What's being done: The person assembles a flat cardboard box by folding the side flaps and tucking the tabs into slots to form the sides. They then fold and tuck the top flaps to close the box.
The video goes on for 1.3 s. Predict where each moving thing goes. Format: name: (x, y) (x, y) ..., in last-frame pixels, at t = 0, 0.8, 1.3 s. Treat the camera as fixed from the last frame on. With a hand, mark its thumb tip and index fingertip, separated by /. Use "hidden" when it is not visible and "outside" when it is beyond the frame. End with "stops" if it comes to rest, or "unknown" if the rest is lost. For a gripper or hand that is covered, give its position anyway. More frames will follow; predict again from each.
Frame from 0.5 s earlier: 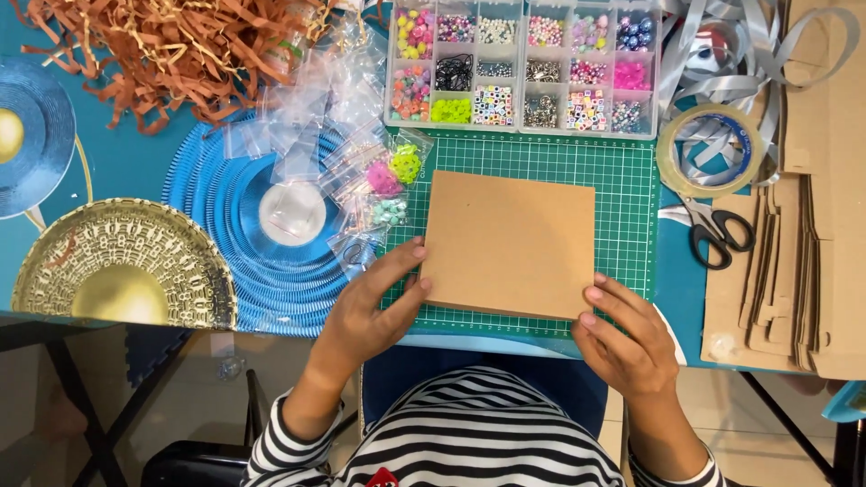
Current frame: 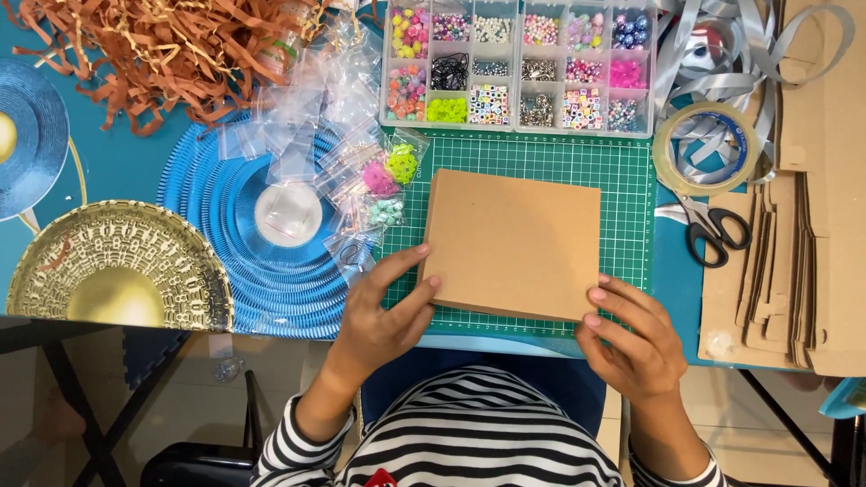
left hand: (425, 285)/(441, 281) (438, 305)/(443, 283) (482, 319)/(476, 260)
right hand: (581, 305)/(585, 316) (595, 321)/(602, 323) (581, 333)/(569, 295)

